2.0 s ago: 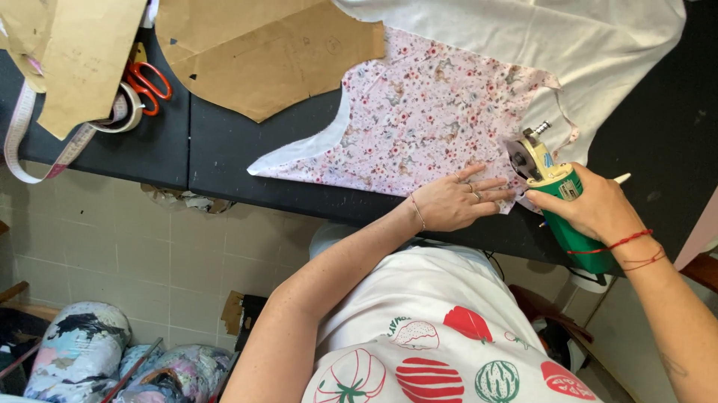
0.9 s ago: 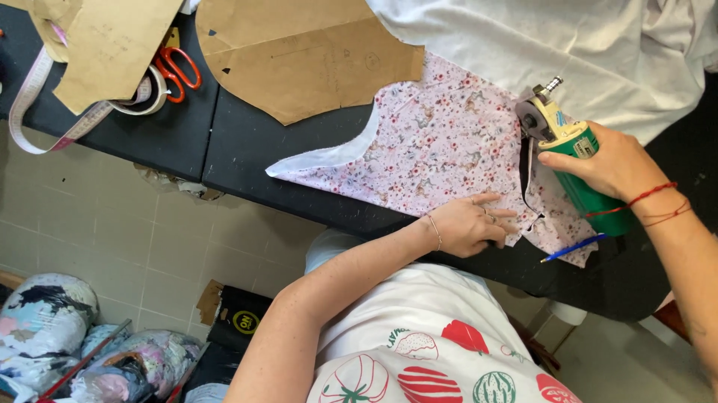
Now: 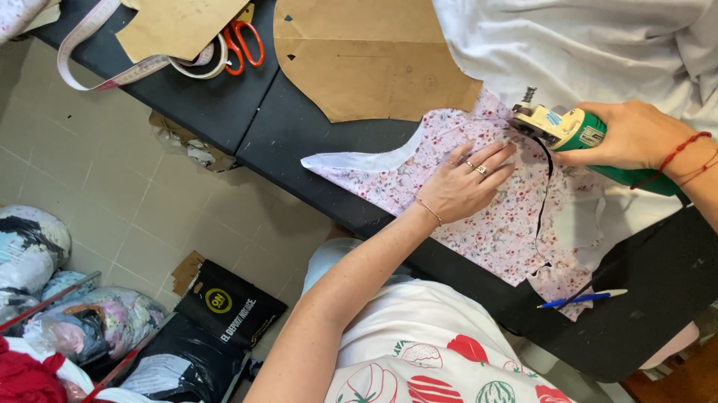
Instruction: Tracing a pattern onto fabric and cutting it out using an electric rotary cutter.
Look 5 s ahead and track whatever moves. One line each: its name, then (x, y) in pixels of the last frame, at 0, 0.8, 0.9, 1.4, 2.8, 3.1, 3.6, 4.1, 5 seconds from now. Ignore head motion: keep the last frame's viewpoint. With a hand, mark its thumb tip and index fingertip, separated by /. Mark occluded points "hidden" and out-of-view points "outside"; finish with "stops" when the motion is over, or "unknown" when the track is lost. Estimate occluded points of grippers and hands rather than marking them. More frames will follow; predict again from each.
green electric rotary cutter: (581, 134) (523, 108) (517, 107) (466, 116) (580, 318) (579, 309) (566, 292) (548, 283) (533, 286)
left hand: (496, 181)/(512, 166) (496, 188)/(510, 165) (496, 187)/(508, 166) (482, 195)/(508, 183) (373, 190)/(372, 169) (372, 190)/(371, 168) stops
right hand: (554, 160)/(570, 131) (515, 140)/(510, 101) (510, 140)/(500, 100) (461, 152)/(459, 116) (570, 341)/(578, 304) (566, 332)/(571, 286) (562, 320)/(559, 267) (551, 316)/(547, 268) (523, 311)/(529, 273)

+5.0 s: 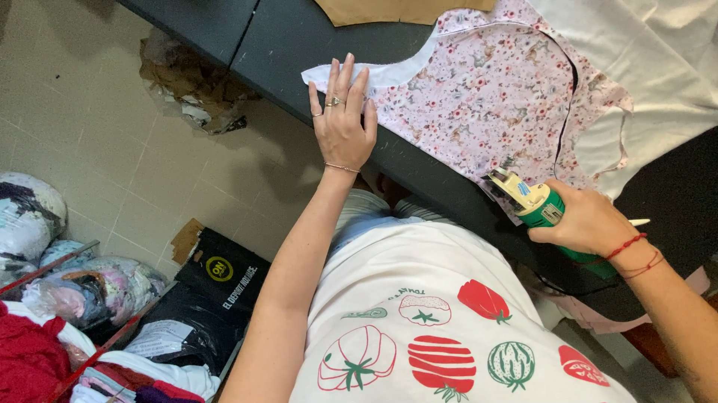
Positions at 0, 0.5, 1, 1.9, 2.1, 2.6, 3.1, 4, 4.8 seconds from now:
green electric rotary cutter: (544, 209) (504, 178) (487, 203) (454, 162) (444, 145) (424, 98) (432, 58) (444, 107) (641, 288)
rounded floral fabric piece: (499, 101) (499, 101) (499, 101) (499, 101) (499, 101) (499, 101) (499, 101) (499, 101) (521, 115)
pointed floral fabric scrap: (379, 90) (379, 90) (379, 90) (369, 87) (373, 86) (382, 77) (372, 73) (136, 75) hidden
left hand: (369, 98)/(368, 68) (369, 97)/(367, 65) (393, 107)/(399, 100) (396, 117)/(399, 124) (385, 106)/(384, 110) (372, 59)/(371, 62) (355, 28)/(350, 38) (133, 101)/(111, 87) (474, 79)/(461, 48)
right hand: (533, 235)/(540, 198) (496, 206)/(505, 159) (471, 222)/(493, 203) (423, 169)/(460, 152) (412, 150)/(451, 140) (389, 70)/(433, 96) (427, 4)/(450, 68) (423, 110)/(456, 94) (610, 274)/(651, 306)

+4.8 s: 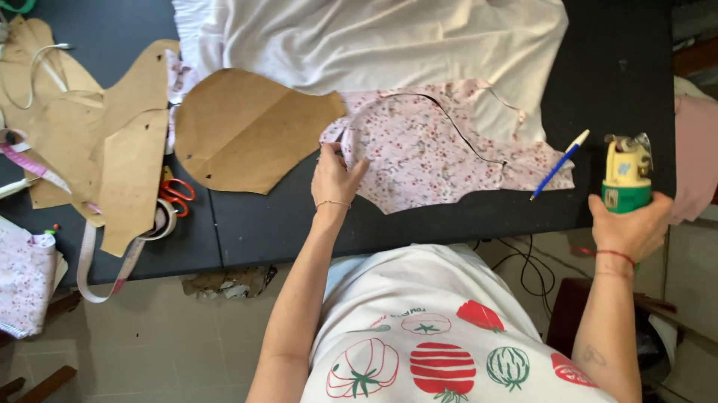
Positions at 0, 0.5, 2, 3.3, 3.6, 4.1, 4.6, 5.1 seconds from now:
green electric rotary cutter: (626, 190) (631, 163) hidden hidden hidden hidden hidden hidden
blue and white pen: (560, 165) (560, 165) (380, 151) outside outside (16, 307) outside outside
rounded floral fabric piece: (415, 153) (389, 160) (300, 177) outside outside (10, 292) outside outside
left hand: (363, 163)/(341, 152) (335, 170)/(322, 171) (170, 189)/(185, 177) outside (32, 353)/(19, 353) (23, 338)/(19, 336) outside outside
right hand: (594, 197)/(648, 199) (605, 160)/(644, 155) (359, 162)/(364, 157) outside outside (19, 311)/(19, 308) outside outside

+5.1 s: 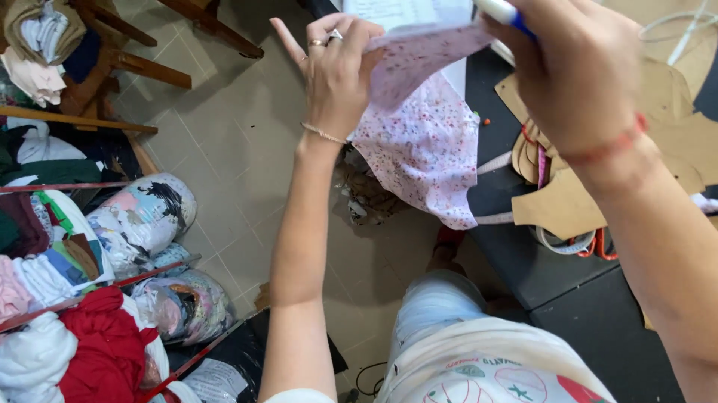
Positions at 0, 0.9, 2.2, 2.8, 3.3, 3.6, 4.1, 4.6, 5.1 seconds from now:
blue and white pen: (510, 16) (453, 222) outside outside outside outside outside stops
rounded brown paper pattern: (690, 269) (690, 269) (704, 278) (633, 203) (623, 214) stops
rounded floral fabric piece: (421, 58) (422, 138) (400, 125) stops
left hand: (371, 59)/(376, 51) (396, 198)/(395, 197) (708, 285)/outside (650, 264)/(667, 246) outside outside outside outside outside
right hand: (509, 26)/(502, 25) (457, 218)/(453, 214) outside outside outside outside outside outside outside

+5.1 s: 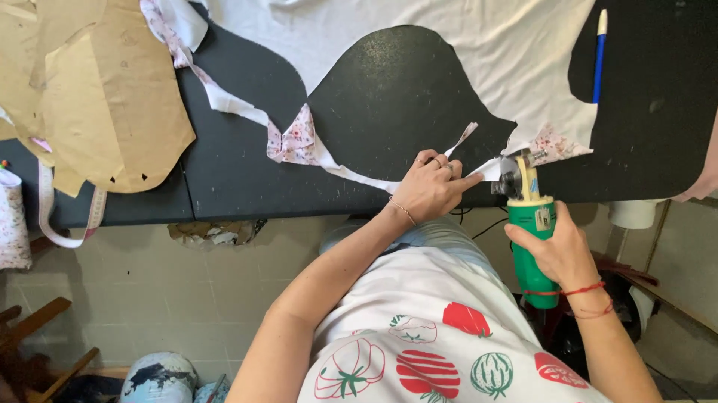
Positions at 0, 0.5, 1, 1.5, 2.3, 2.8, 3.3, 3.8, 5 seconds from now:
green electric rotary cutter: (532, 222) (504, 177) (394, 145) (349, 147) (337, 148) (241, 89) (205, 89) (212, 88) (677, 128)
long floral and white fabric strip: (297, 143) (264, 149) (215, 227) (157, 200) (102, 210) (161, 243) (164, 247) (196, 304) hidden
left hand: (458, 179)/(481, 174) (330, 165)/(305, 149) (268, 276)/(269, 273) (197, 198)/(166, 189) (190, 217)/(193, 223) (218, 279)/(221, 272) (225, 286)/(229, 279) (192, 291)/(187, 287) (336, 150)/(337, 130)
right hand: (510, 226)/(536, 217) (487, 195)/(507, 166) (381, 170)/(394, 135) (335, 176)/(346, 142) (321, 178)/(330, 140) (233, 125)/(239, 89) (196, 122)/(202, 90) (209, 124)/(215, 93) (629, 136)/(709, 136)

